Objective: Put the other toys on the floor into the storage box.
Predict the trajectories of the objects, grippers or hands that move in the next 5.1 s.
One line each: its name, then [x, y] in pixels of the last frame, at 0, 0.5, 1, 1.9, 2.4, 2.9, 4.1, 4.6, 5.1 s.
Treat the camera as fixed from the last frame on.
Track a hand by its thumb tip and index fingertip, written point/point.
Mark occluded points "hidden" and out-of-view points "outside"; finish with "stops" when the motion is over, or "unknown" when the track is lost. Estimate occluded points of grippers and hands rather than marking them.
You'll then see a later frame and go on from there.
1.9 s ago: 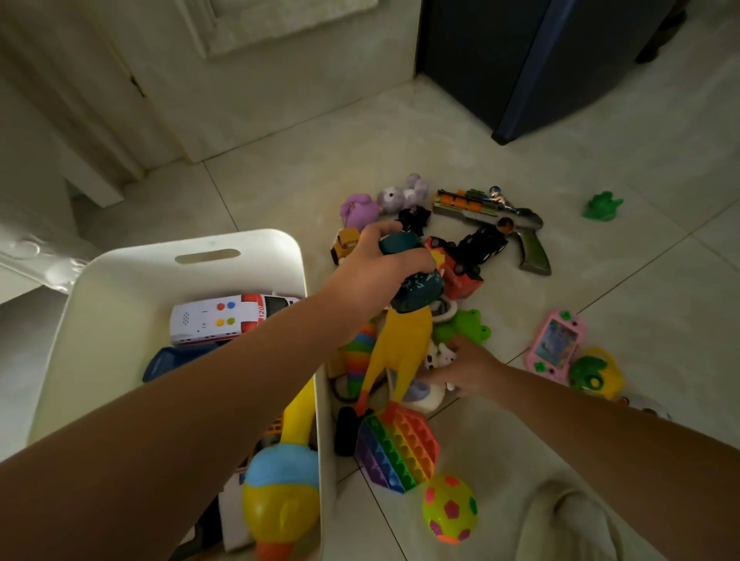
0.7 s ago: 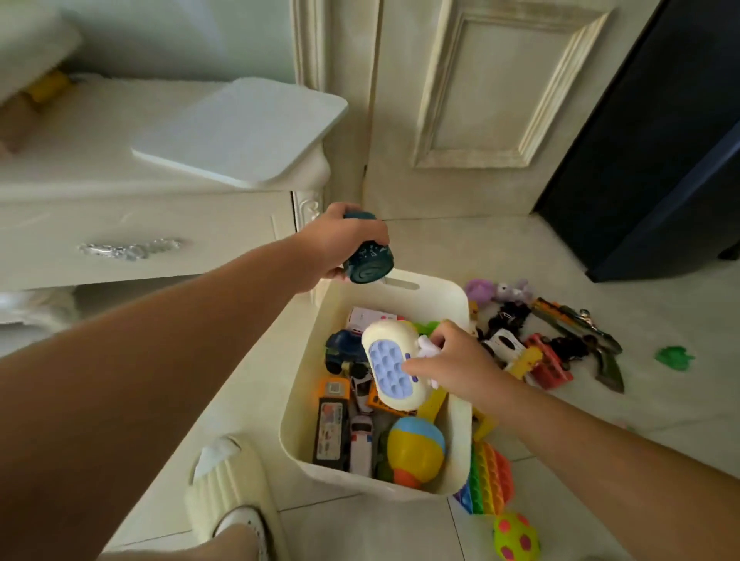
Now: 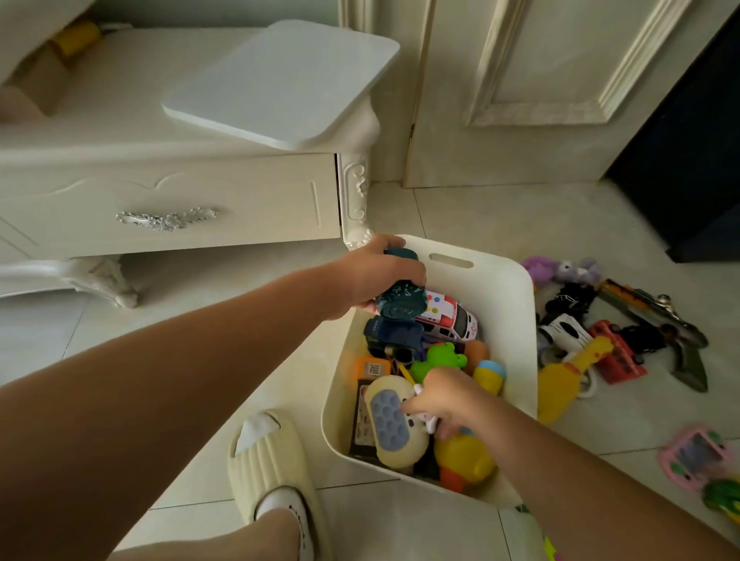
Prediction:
dark teal speckled toy: [401, 291] [404, 300] [414, 323] [422, 404] [411, 458] [408, 446] [418, 447] stops
cream and blue push-button game: [393, 421] [373, 417] [383, 422] [377, 423] [374, 412] [370, 401] [365, 412] stops
bright green frog toy: [439, 361] [436, 373] [433, 369] [433, 383] stops
left hand: [423, 279]/[409, 246] [425, 290]/[412, 256] [437, 317]/[428, 294] [394, 401]/[385, 374] unknown
right hand: [402, 405]/[422, 412] [400, 423]/[410, 419] [412, 367]/[409, 357] [419, 393]/[425, 374] [417, 422]/[417, 405] [408, 437]/[431, 409] [555, 322]/[538, 332] outside [717, 525]/outside

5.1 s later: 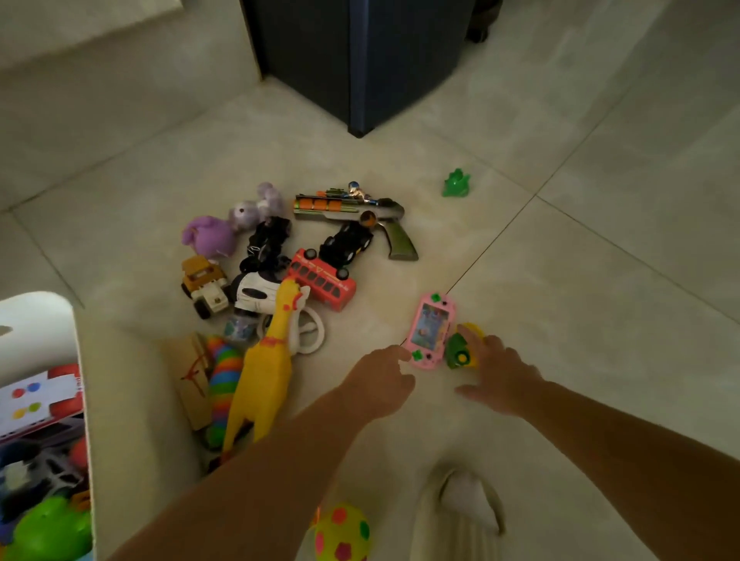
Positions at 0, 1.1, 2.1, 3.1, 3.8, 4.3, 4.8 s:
pink handheld water game: [429, 330] [434, 313] [404, 318] outside outside outside outside
yellow and green pineapple toy: [465, 346] [341, 345] [169, 332] outside outside outside [55, 442]
white ball with colored dots: hidden [417, 366] [420, 370] outside [114, 449] stops
left hand: [410, 374]/[408, 355] [367, 337]/[348, 329] [201, 373]/[201, 296] outside outside outside outside
right hand: [457, 389]/[462, 328] [387, 337]/[409, 299] [375, 335]/[411, 296] outside [89, 440]/[92, 422] outside [54, 461]/[50, 415]

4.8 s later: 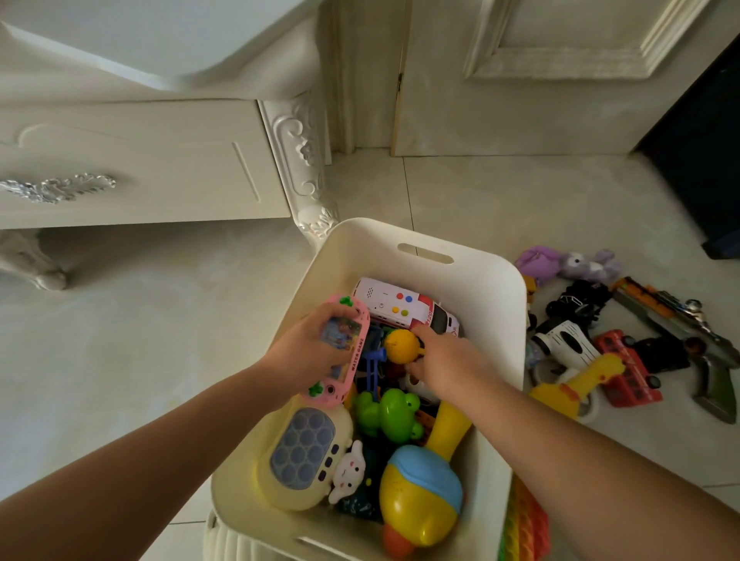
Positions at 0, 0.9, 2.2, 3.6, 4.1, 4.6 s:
pink handheld water game: [339, 349] [351, 294] [356, 305] stops
yellow rubber chicken: [562, 397] [562, 397] [578, 412] [419, 295] [353, 312] [350, 323]
white and navy bubble gun: [567, 345] [567, 345] [567, 345] [604, 328] [455, 271] [437, 305]
left hand: [348, 355]/[360, 316] [334, 330]/[351, 267] [569, 415]/[571, 397] [447, 317]/[429, 280] [380, 328]/[352, 294] [368, 360]/[332, 301]
right hand: [408, 361]/[412, 327] [408, 344]/[403, 313] [563, 403]/[561, 427] [585, 340]/[632, 310] [456, 301]/[466, 221] [447, 351]/[419, 289]

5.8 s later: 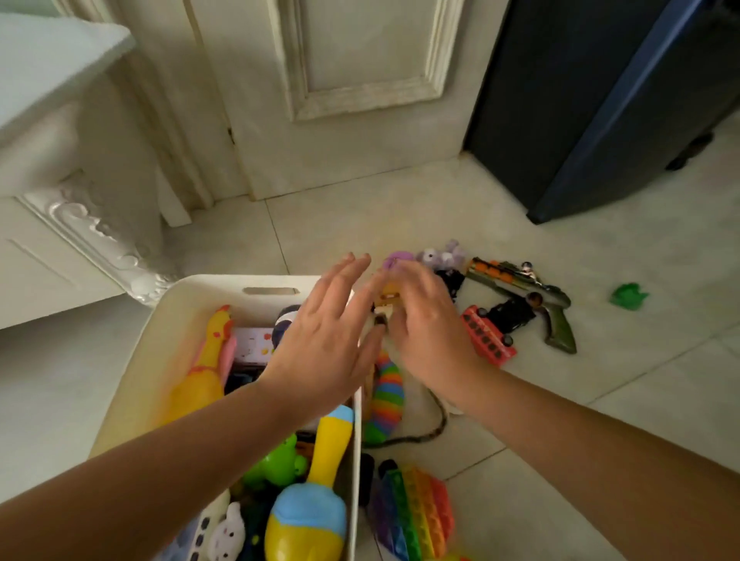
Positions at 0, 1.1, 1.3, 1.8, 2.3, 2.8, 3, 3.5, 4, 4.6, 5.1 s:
red double-decker toy bus: [488, 335] [458, 334] [461, 325] [375, 292] [211, 400] [246, 411] [248, 398] [251, 386] [254, 334] [252, 330] [245, 337]
green and black toy truck: [511, 313] [511, 313] [513, 317] [461, 266] [283, 387] [277, 431] [279, 435] [278, 428] [251, 426] [244, 453] [244, 453]
left hand: [378, 323]/[382, 273] [453, 347]/[455, 308] [455, 337]/[450, 300] [396, 311]/[377, 265] [222, 410]/[209, 386] [252, 444]/[225, 361] [254, 431]/[240, 356] [257, 406]/[236, 334] [269, 356]/[251, 308] [267, 360]/[252, 308] [315, 334]/[324, 301]
right hand: [396, 306]/[387, 269] [486, 304]/[488, 301] [484, 338]/[491, 307] [445, 280]/[468, 267] [259, 378]/[288, 357] [285, 433]/[275, 378] [303, 414]/[289, 384] [291, 412]/[286, 373] [266, 399]/[254, 363] [303, 375]/[280, 358] [426, 326]/[410, 317]

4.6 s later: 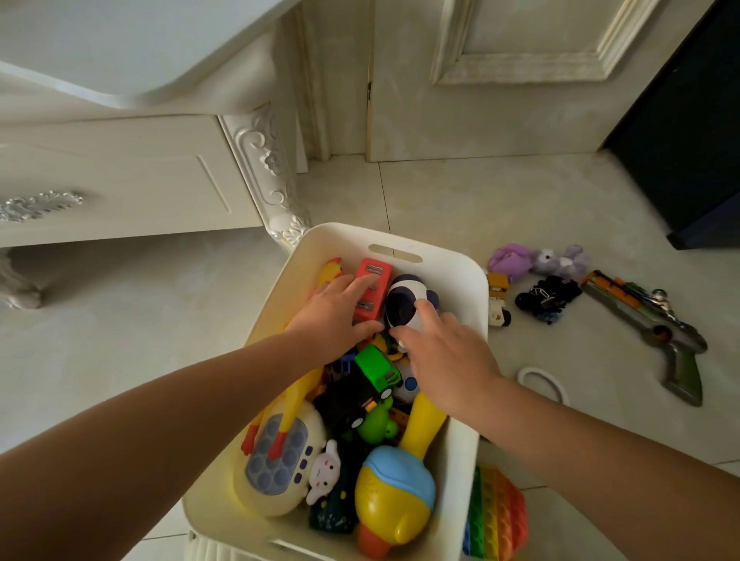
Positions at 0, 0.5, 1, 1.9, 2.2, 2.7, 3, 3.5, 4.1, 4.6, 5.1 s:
rainbow slug fidget toy: [491, 395] [491, 395] [469, 411] [518, 339] [509, 341] [492, 347] [432, 356] [287, 361] [293, 399] [337, 390] [319, 388]
rainbow octagon pop-it: [495, 512] [495, 512] [495, 512] [495, 512] [495, 512] [475, 490] [530, 430] [407, 346] [339, 408] [307, 479] [307, 479]
yellow spiky light-up soccer ball: hidden outside outside outside outside [530, 543] [567, 482] [528, 423] [434, 377] [434, 323] [429, 385]
left hand: [382, 324]/[375, 269] [458, 312]/[472, 281] [533, 336]/[559, 331] [527, 357]/[517, 328] [520, 357]/[510, 326] [506, 363]/[494, 328] [460, 369]/[440, 341] [301, 308]/[300, 319] [304, 334]/[309, 358] [358, 336]/[344, 355] [335, 334]/[329, 337]
right hand: [415, 348]/[393, 325] [556, 334]/[537, 318] [489, 414]/[463, 375] outside/[523, 527] outside/[498, 554] outside/[496, 501] [565, 496]/[527, 444] [546, 460]/[441, 392] [427, 404]/[417, 352] [432, 325]/[436, 300] [402, 376]/[405, 348]

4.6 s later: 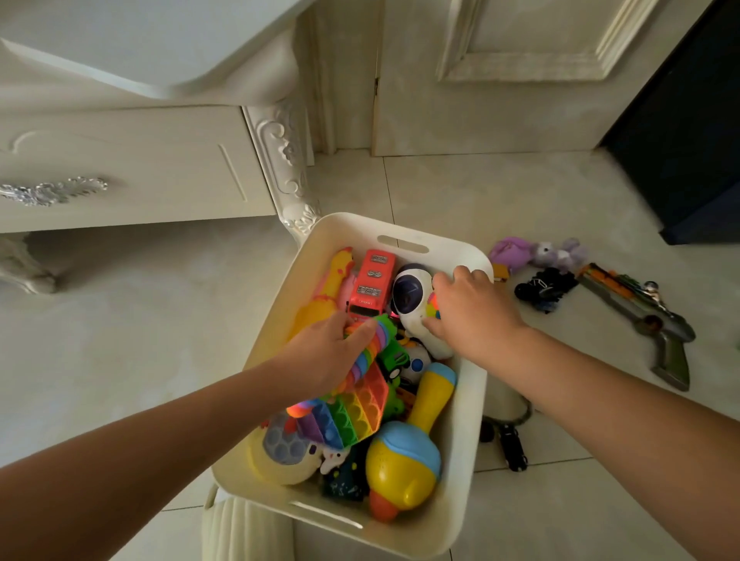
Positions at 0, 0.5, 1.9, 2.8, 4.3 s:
rainbow slug fidget toy: [353, 364] [336, 362] [357, 337] stops
yellow spiky light-up soccer ball: [439, 308] [435, 364] [421, 342] [435, 354] [435, 354]
yellow and white toy construction truck: [499, 273] [499, 273] [499, 273] [502, 286] [598, 237]
black toy motorcycle: [546, 288] [546, 288] [546, 288] [546, 288] [565, 303]
left hand: [371, 315]/[357, 334] [351, 313]/[343, 318] [409, 351]/[407, 296] [519, 253]/[534, 239] [600, 263]/[575, 234]
right hand: [439, 308]/[443, 285] [411, 355]/[414, 329] [421, 336]/[410, 321] [474, 302]/[494, 297] [540, 307]/[551, 295]

